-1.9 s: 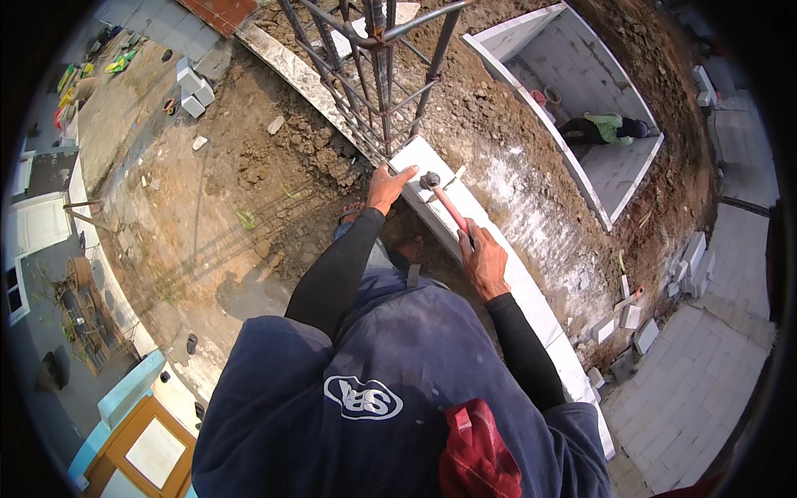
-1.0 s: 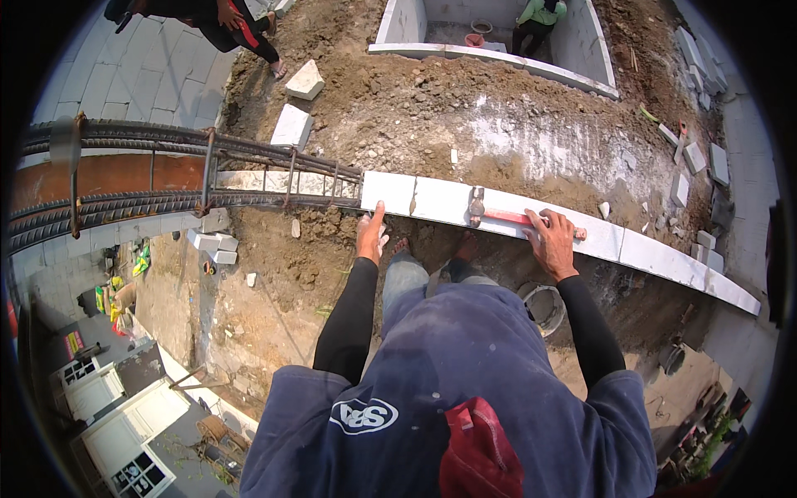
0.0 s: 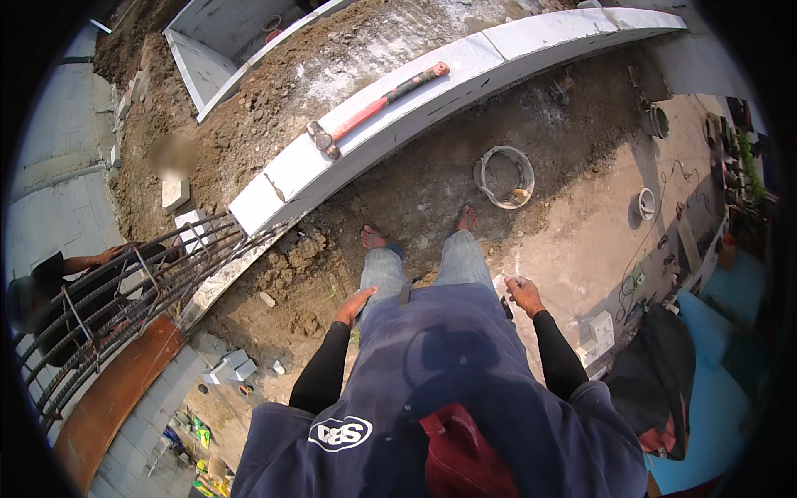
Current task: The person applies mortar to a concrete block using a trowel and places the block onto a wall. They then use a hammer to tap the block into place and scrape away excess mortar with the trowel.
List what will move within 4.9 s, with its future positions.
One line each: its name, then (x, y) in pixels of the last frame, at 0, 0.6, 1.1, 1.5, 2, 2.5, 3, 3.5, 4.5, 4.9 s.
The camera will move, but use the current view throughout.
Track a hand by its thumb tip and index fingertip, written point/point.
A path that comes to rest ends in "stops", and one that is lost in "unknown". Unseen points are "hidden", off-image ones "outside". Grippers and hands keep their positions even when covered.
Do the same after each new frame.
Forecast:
wooden-handled pointed trowel: (518, 197) (516, 194) (511, 199) (522, 203) (530, 228) (537, 245) (454, 205) (307, 233) (290, 251) (298, 230)
left hand: (374, 288)/(374, 289) (422, 324)/(394, 334) (429, 327)/(403, 341) (422, 336)/(408, 344) (415, 341)/(396, 349) (419, 329)/(396, 338) (365, 297)/(354, 301) (302, 317)/(307, 319) (295, 317)/(298, 315) (282, 306)/(285, 305)
right hand: (507, 279)/(508, 286) (517, 198)/(526, 198) (512, 201)/(519, 200) (526, 212)/(533, 223) (529, 246)/(537, 241) (541, 259)/(545, 258) (482, 238)/(479, 233) (319, 249)/(329, 255) (303, 267)/(319, 260) (307, 252)/(321, 255)

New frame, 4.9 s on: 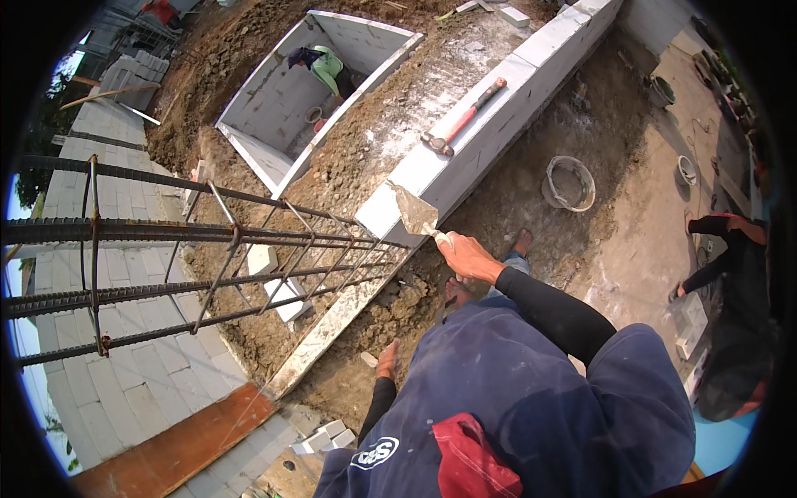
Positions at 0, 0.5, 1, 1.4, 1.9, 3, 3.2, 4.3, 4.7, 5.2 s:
wooden-handled pointed trowel: (427, 225) (397, 218) (444, 213) (455, 235) (501, 191) (371, 175) (373, 181) (363, 189) (364, 192) (360, 103)
left hand: (398, 340)/(398, 343) (395, 353)/(399, 359) (396, 343)/(402, 352) (401, 344)/(403, 347) (409, 271)/(395, 262) (397, 232)/(382, 207) (399, 232)/(383, 206) (402, 230)/(384, 203) (400, 235)/(382, 207) (398, 238)/(373, 203)
right hand: (441, 241)/(450, 250) (410, 232)/(420, 239) (447, 231)/(459, 232) (477, 251)/(486, 251) (516, 223)/(513, 219) (374, 187)/(382, 188) (377, 193)/(384, 193) (373, 205)/(375, 202) (368, 207)/(378, 205) (364, 124)/(373, 117)

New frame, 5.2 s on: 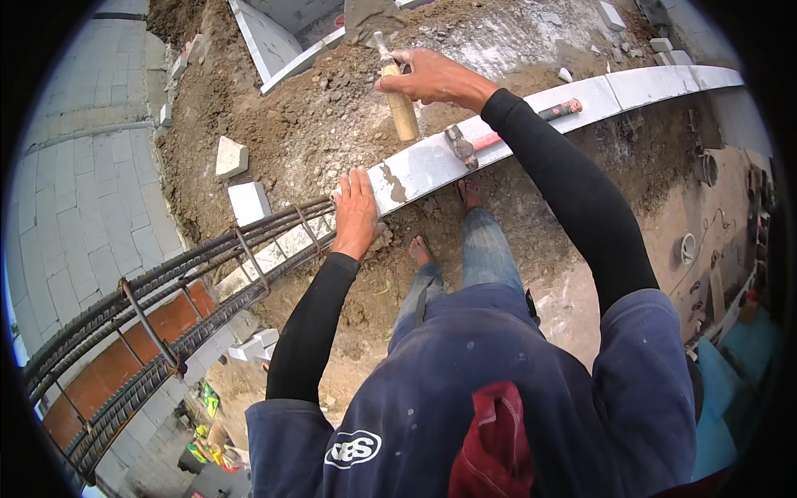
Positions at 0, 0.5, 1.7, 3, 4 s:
wooden-handled pointed trowel: (384, 52) (512, 239) (550, 290) (564, 146) (538, 175)
left hand: (374, 215)/(359, 170) (373, 197)/(358, 166) (372, 189)/(357, 149) (332, 215)/(319, 171) (565, 96)/(546, 52)
right hand: (378, 87)/(395, 73) (505, 267)/(511, 256) (547, 285)/(540, 284) (567, 155)/(552, 153) (546, 190)/(531, 189)

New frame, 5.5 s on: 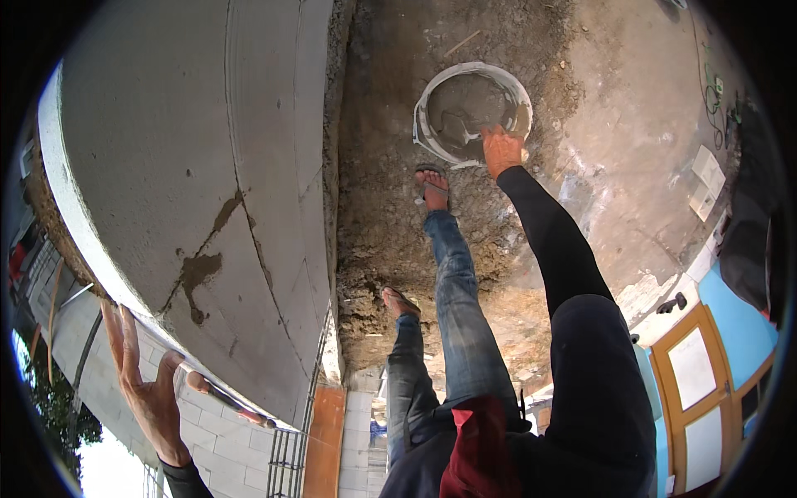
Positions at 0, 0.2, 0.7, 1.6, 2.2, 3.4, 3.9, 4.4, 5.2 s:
wooden-handled pointed trowel: (473, 133) (469, 139) (401, 237) (273, 285) (262, 272) (305, 267) (313, 314) (294, 251) (284, 196)
left hand: (164, 353)/(130, 311) (162, 354)/(129, 312) (191, 326)/(144, 278) (193, 308)/(146, 260) (192, 308)/(144, 261) (199, 308)/(150, 258) (195, 309)/(149, 257) (190, 300)/(144, 255) (184, 308)/(140, 261)
right hand: (490, 139)/(489, 133) (486, 144)/(483, 137) (422, 256)/(427, 230) (296, 307)/(307, 278) (292, 305)/(304, 285) (306, 280)/(319, 270) (323, 331)/(334, 319) (303, 274)/(313, 271) (291, 228)/(305, 222)

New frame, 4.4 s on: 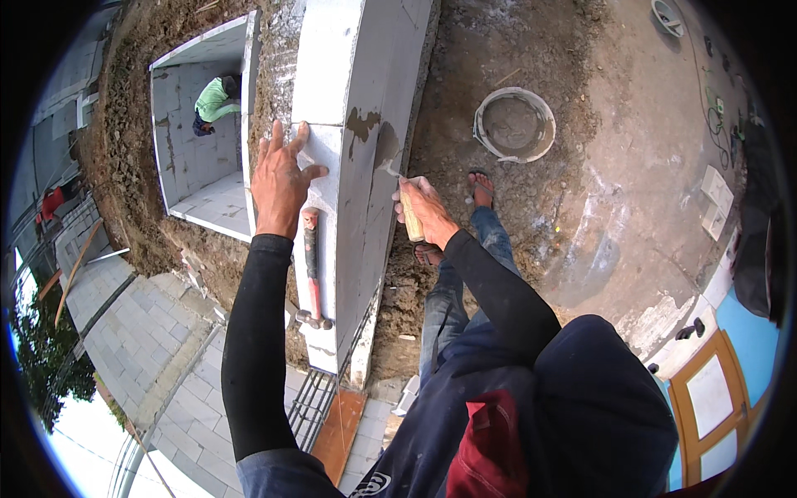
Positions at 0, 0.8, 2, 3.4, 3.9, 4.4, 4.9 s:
wooden-handled pointed trowel: (394, 172) (399, 130) (507, 118) outside outside outside outside
left hand: (317, 172)/(303, 126) (312, 174)/(298, 128) (315, 183)/(298, 137) (314, 194)/(299, 152) (315, 197)/(298, 154) (314, 196)/(300, 153) (322, 193)/(307, 149)
right hand: (398, 185)/(401, 192) (400, 148)/(406, 151) (513, 134)/(510, 138) outside outside outside outside

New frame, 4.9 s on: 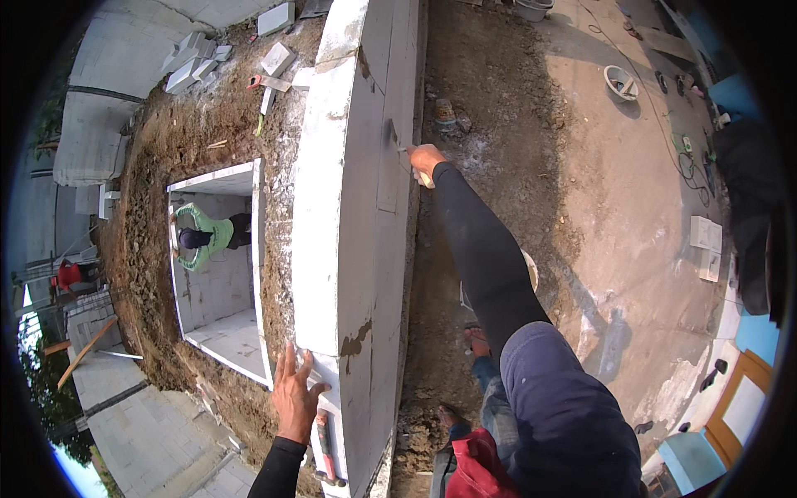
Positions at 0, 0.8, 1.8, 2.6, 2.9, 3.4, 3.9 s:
wooden-handled pointed trowel: (398, 147) (513, 328) (505, 264) (508, 290) (507, 298) (506, 301) (506, 284)
left hand: (319, 397)/(302, 364) (304, 400)/(288, 364) (288, 399)/(273, 370) (311, 404)/(288, 368) (302, 405)/(279, 369) (301, 404)/(280, 370) (291, 409)/(279, 367)
right hand: (396, 150)/(397, 163) (515, 335)/(525, 330) (514, 264)/(517, 263) (517, 318)/(525, 306) (509, 320)/(519, 315) (505, 318)/(516, 312) (502, 291)/(509, 292)

